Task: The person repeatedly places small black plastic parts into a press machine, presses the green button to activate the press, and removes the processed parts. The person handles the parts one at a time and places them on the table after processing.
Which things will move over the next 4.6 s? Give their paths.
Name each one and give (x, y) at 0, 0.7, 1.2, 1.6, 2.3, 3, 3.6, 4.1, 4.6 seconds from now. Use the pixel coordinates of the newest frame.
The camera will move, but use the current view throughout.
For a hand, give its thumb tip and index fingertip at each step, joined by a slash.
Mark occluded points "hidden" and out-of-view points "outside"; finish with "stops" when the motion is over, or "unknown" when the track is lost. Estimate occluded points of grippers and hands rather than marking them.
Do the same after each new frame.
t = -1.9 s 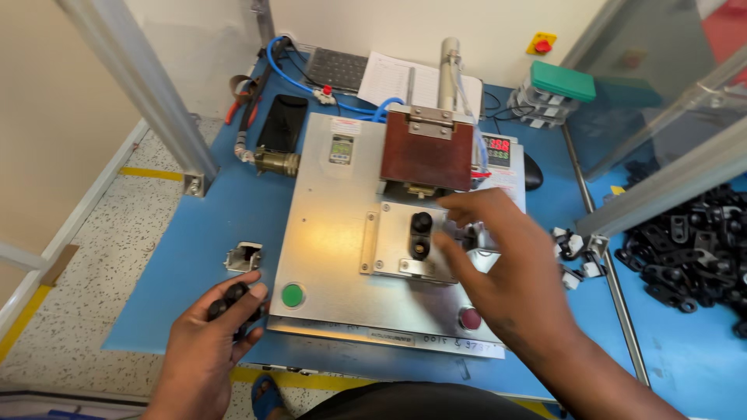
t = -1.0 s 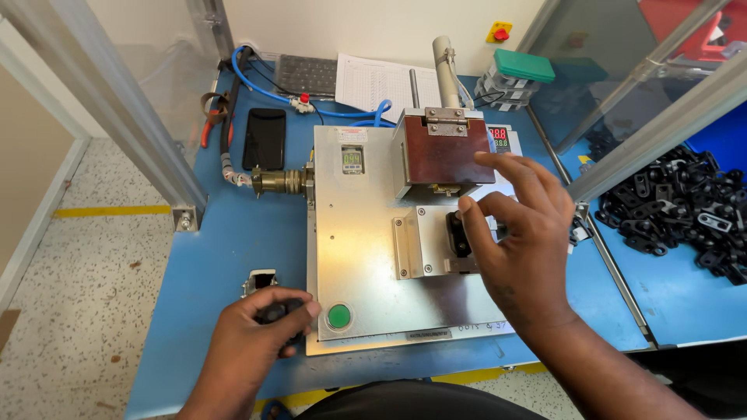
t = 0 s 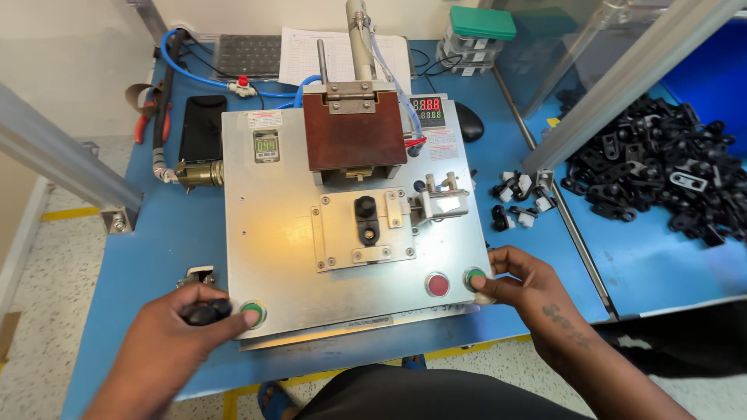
bunch of black plastic parts: (207, 312) (191, 315) (283, 230) (340, 186) (203, 302) (204, 311) outside hidden hidden
black plastic part with white connector: (366, 219) (366, 219) (366, 219) (367, 214) (186, 284) (201, 296) outside hidden hidden
black plastic part with white connector: hidden (474, 181) (474, 190) (429, 195) (386, 217) (362, 226) (386, 212) (403, 200) (397, 211)
left hand: (256, 313)/(231, 316) (244, 314)/(213, 322) (326, 227)/(307, 203) (360, 199)/(348, 184) (254, 296)/(235, 282) (253, 316)/(227, 294) outside unknown
right hand: (470, 280)/(474, 275) (461, 260)/(465, 265) (475, 192)/(464, 179) (435, 201)/(435, 182) (371, 227)/(375, 187) (465, 272)/(477, 272) (382, 225)/(385, 195) (394, 187)/(404, 190) (390, 195)/(397, 196)

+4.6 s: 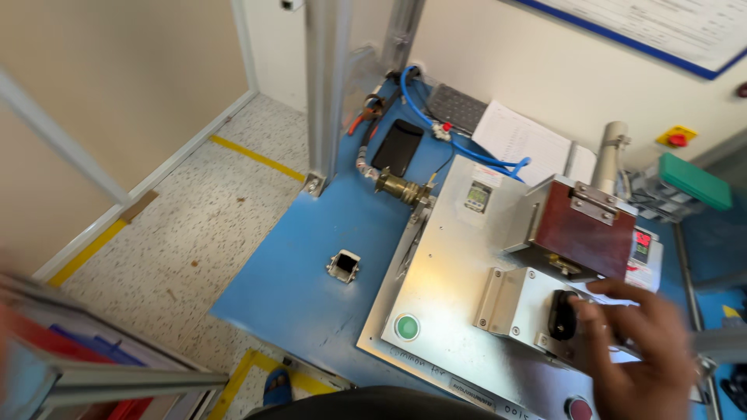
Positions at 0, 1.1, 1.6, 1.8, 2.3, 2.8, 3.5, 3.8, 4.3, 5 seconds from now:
black plastic part with white connector: (563, 315) (559, 313) (559, 313) (559, 313) (559, 313) (559, 313) (559, 314) (463, 199) (361, 312) (356, 300)
black plastic part with white connector: hidden hidden (640, 312) (640, 312) (640, 312) (640, 312) (653, 354) (563, 318) (555, 313) (545, 309)
right hand: (579, 300)/(582, 305) (590, 416)/outside (587, 412)/(590, 417) (588, 412)/(589, 414) (587, 413)/outside (612, 321)/(610, 310) (667, 372)/(670, 339) (565, 311)/(574, 308) (560, 315)/(582, 299) outside

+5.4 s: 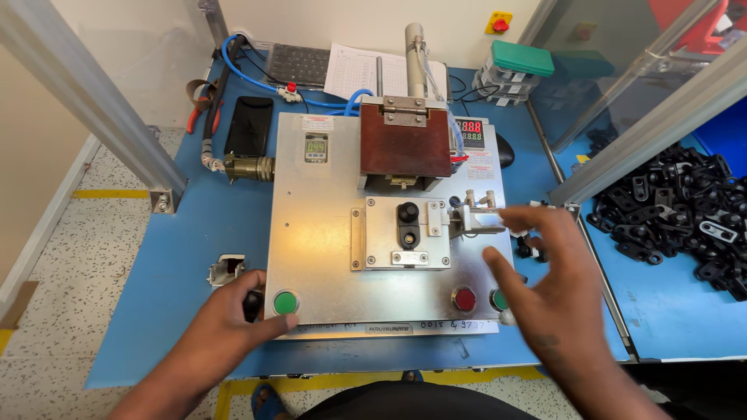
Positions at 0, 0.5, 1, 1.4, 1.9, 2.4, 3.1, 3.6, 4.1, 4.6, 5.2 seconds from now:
black plastic part with white connector: (252, 304) (259, 305) (258, 303) (255, 304) (250, 303) (240, 303) (379, 212) (223, 216) (244, 295) (235, 299) (226, 307)
black plastic part with white connector: (409, 225) (412, 225) (411, 227) (412, 226) (406, 225) (406, 225) (406, 224) (256, 234) (256, 293) (251, 293) (241, 306)
black plastic part with white connector: hidden hidden hidden hidden hidden hidden (532, 245) (411, 225) stops
left hand: (299, 314)/(289, 291) (307, 317)/(295, 287) (307, 318)/(295, 287) (304, 308)/(296, 294) (291, 296)/(287, 297) (278, 298)/(272, 292) (413, 223)/(397, 200) (266, 200)/(259, 197) (299, 297)/(287, 293) (288, 299)/(277, 298) (251, 283)/(258, 276)
right hand: (481, 259)/(498, 221) (407, 230)/(414, 216) (409, 208)/(423, 220) (425, 220)/(434, 221) (497, 298)/(501, 293) (495, 286)/(495, 287) (535, 241)/(530, 232) (400, 215)/(410, 202) (439, 236)/(458, 203) (496, 297)/(498, 299) (430, 227)/(439, 202)

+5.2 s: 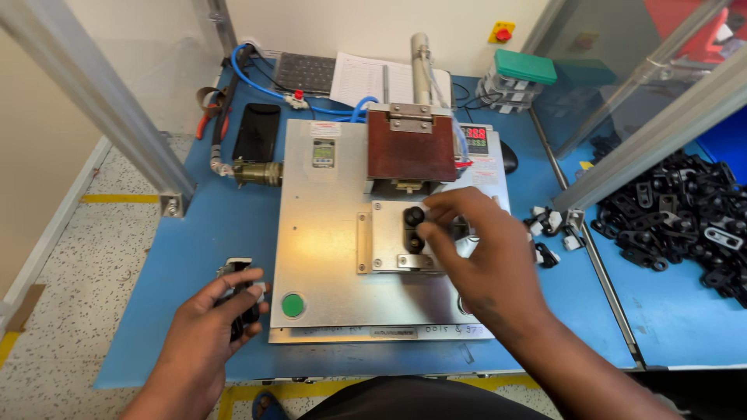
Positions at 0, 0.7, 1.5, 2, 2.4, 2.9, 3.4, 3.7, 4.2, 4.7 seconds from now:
black plastic part with white connector: (233, 309) (235, 306) (248, 304) (234, 303) (230, 299) (248, 279) (399, 204) (389, 212) (207, 271) (232, 299)
black plastic part with white connector: (249, 308) (256, 304) (264, 300) (252, 299) (249, 297) (270, 269) (410, 207) (396, 214) (212, 260) (246, 292)
black plastic part with white connector: (414, 229) (413, 229) (414, 229) (414, 229) (414, 229) (414, 229) (414, 231) (410, 229) (241, 239) (259, 288)
black plastic part with white connector: hidden hidden hidden hidden hidden (514, 307) (495, 223) (460, 217) (490, 309) (488, 311)
left hand: (259, 285)/(265, 279) (276, 292)/(275, 303) (303, 305)/(293, 303) (287, 305)/(271, 301) (285, 301)/(268, 296) (298, 269)/(293, 262) (418, 223)/(408, 207) (417, 215)/(408, 186) (234, 229)/(244, 219) (279, 280)/(275, 282)
right hand: (436, 231)/(445, 206) (414, 218)/(423, 221) (504, 278)/(520, 267) (499, 302)/(502, 301) (494, 301)/(504, 299) (515, 321)/(497, 292) (511, 228)/(505, 209) (459, 208)/(461, 198) (477, 294)/(487, 293) (479, 291)/(489, 294)

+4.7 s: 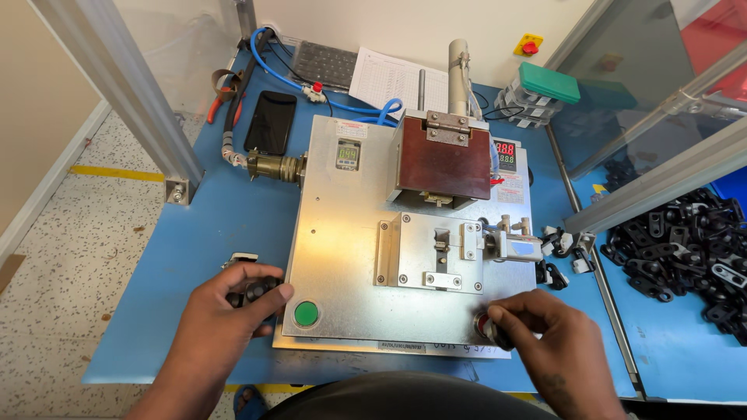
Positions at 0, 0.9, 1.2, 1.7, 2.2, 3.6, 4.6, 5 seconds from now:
black plastic part with white connector: (238, 299) (263, 304) (258, 304) (247, 302) (245, 304) hidden hidden hidden
black plastic part with white connector: (254, 293) (274, 298) (270, 299) (262, 297) (259, 300) hidden hidden hidden
black plastic part with white connector: (268, 291) (277, 306) (274, 306) (268, 303) (265, 306) hidden hidden hidden
black plastic part with white connector: (497, 330) (441, 247) (438, 245) (427, 243) (427, 243) (444, 246) (436, 246) (436, 246)
left hand: (290, 283)/(283, 284) (312, 308)/(293, 294) (312, 306)/(296, 297) (306, 307)/(286, 297) (302, 306)/(287, 299) outside (297, 306)/(280, 301) (281, 311)/(267, 305)
right hand: (493, 311)/(502, 314) (431, 234)/(438, 224) (428, 236)/(436, 222) (481, 269)/(514, 224) (506, 315)/(512, 322) (442, 226)/(457, 233) (509, 321)/(508, 325) (507, 319)/(509, 321)

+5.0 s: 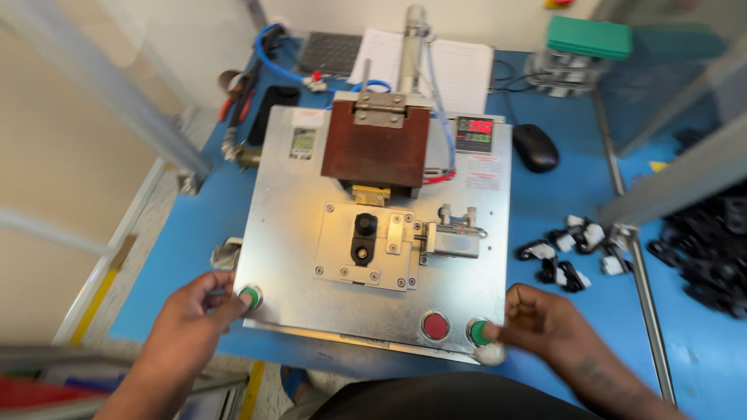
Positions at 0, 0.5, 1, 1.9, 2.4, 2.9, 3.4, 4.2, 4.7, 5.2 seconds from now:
black plastic part with white connector: (364, 238) (364, 238) (366, 231) (239, 288) (239, 285) (242, 293) (244, 299) (245, 289) (233, 289) (226, 290)
black plastic part with white connector: hidden hidden (523, 206) (374, 236) (374, 236) (372, 238) (373, 238) (363, 238) stops
left hand: (252, 294)/(248, 287) (364, 266)/(340, 226) (371, 218)/(366, 204) (275, 287)/(284, 284) (273, 290)/(278, 283) (276, 316)/(277, 285) (277, 318)/(278, 282) (276, 298)/(278, 295) (269, 290)/(268, 286) (259, 289)/(264, 283)
right hand: (499, 321)/(505, 323) (449, 130)/(435, 118) (540, 213)/(528, 193) (448, 279)/(489, 238) (494, 318)/(501, 322) (366, 234)/(374, 217) (371, 221)/(386, 231) (485, 307)/(517, 292) (484, 323)/(496, 324) (480, 321)/(490, 315)

